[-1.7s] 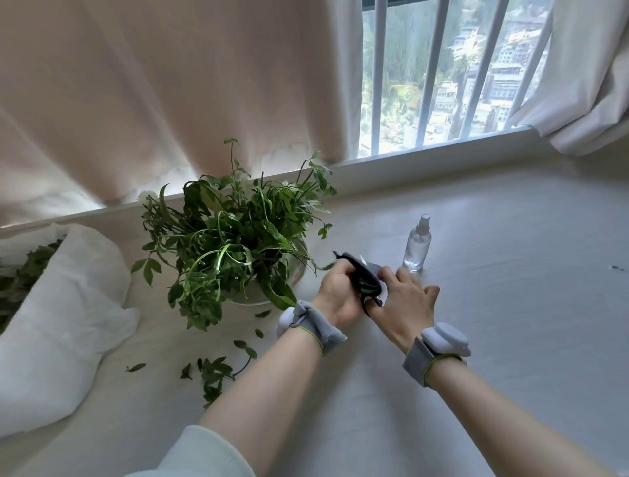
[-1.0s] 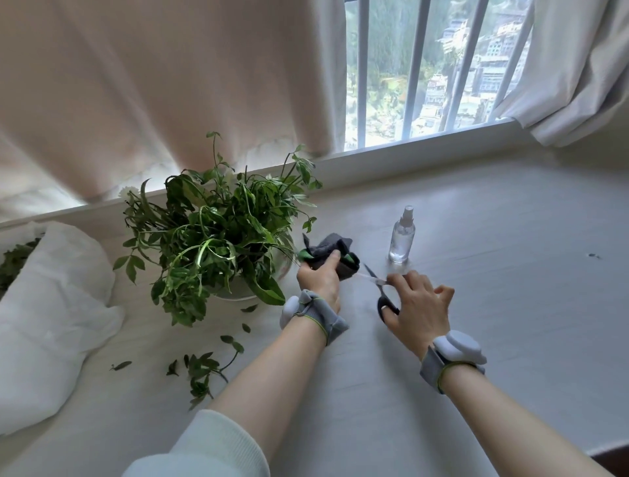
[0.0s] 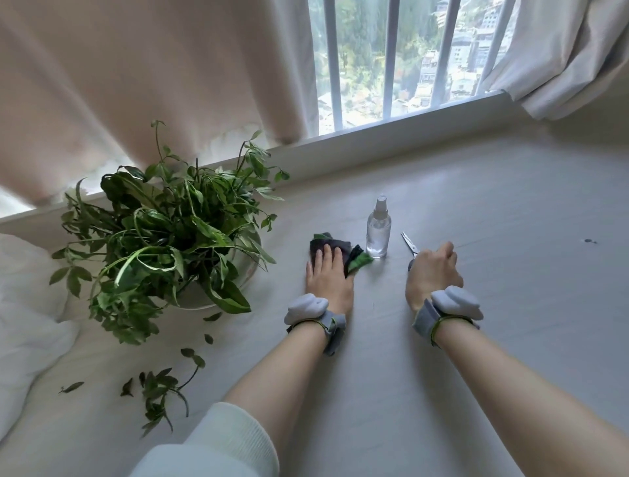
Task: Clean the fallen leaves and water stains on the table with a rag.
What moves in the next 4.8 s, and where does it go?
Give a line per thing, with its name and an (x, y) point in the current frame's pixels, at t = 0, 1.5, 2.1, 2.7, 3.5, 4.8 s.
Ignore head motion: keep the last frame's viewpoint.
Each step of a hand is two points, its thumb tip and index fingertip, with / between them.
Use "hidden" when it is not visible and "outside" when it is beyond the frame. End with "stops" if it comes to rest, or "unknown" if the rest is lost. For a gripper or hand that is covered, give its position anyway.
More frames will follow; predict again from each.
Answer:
dark gray rag with green trim: (336, 253) (338, 281) (314, 296) (276, 300) (154, 345) (94, 376)
black-handled scissors: (414, 251) (431, 261) stops
bunch of loose green leaves: (160, 388) (160, 388) (160, 388) (160, 388) (134, 408) (135, 423)
left hand: (350, 267)/(334, 242) (345, 304)/(344, 271) (260, 317)/(280, 291) (151, 353)/(177, 347) (80, 393)/(80, 360) (41, 416)/(46, 378)
right hand: (429, 271)/(428, 262) (369, 237)/(384, 225) (290, 303)/(296, 282) (269, 323)/(266, 290) (151, 377)/(139, 339) (107, 365)/(81, 386)

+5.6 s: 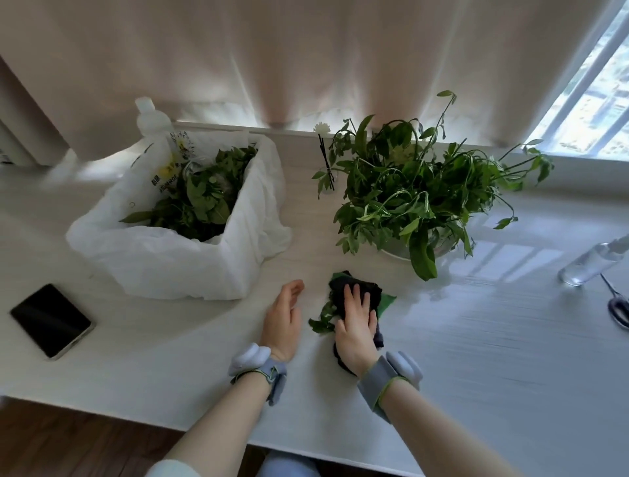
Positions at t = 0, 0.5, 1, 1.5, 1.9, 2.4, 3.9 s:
dark gray rag with green trim: (358, 305) (338, 278) (331, 282) (314, 271) (283, 217) (313, 240) (449, 305)
bunch of loose green leaves: (323, 319) (307, 289) (312, 288) (291, 240) (205, 173) hidden hidden
left hand: (293, 308)/(300, 285) (312, 310)/(298, 272) (320, 295)/(318, 276) (296, 242)/(294, 237) (208, 182)/(206, 162) (205, 178)/(204, 171) (345, 290)/(350, 268)
right hand: (342, 317)/(350, 280) (352, 269)/(347, 247) (334, 290)/(337, 268) (322, 269)/(315, 255) (297, 209)/(292, 191) (322, 221)/(316, 206) (449, 314)/(443, 278)

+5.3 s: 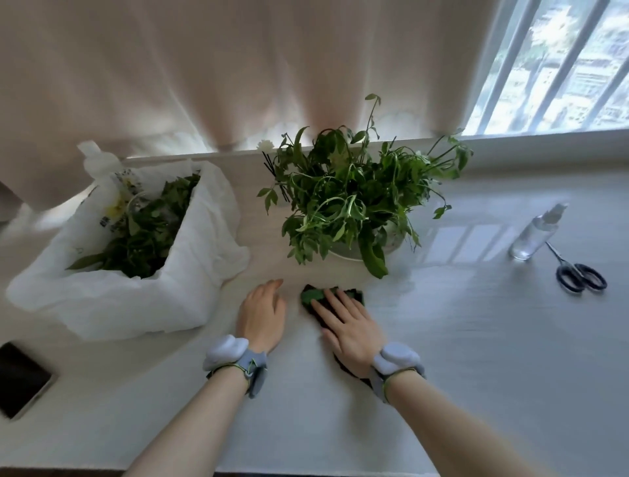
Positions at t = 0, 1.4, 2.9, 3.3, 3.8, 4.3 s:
dark gray rag with green trim: (332, 306) (313, 305) (451, 237) (459, 231) (469, 244) (471, 240)
small clear spray bottle: (537, 234) (537, 234) (537, 234) (537, 234) (526, 234) (520, 228)
left hand: (276, 297)/(280, 277) (280, 291)/(286, 284) (428, 257)/(432, 231) (417, 259)/(414, 228) (426, 266)/(412, 230) (466, 262)/(467, 234)
right hand: (323, 323)/(319, 314) (292, 334)/(300, 322) (441, 243)/(440, 219) (460, 240)/(458, 236) (509, 251)/(536, 249) (531, 253)/(556, 242)

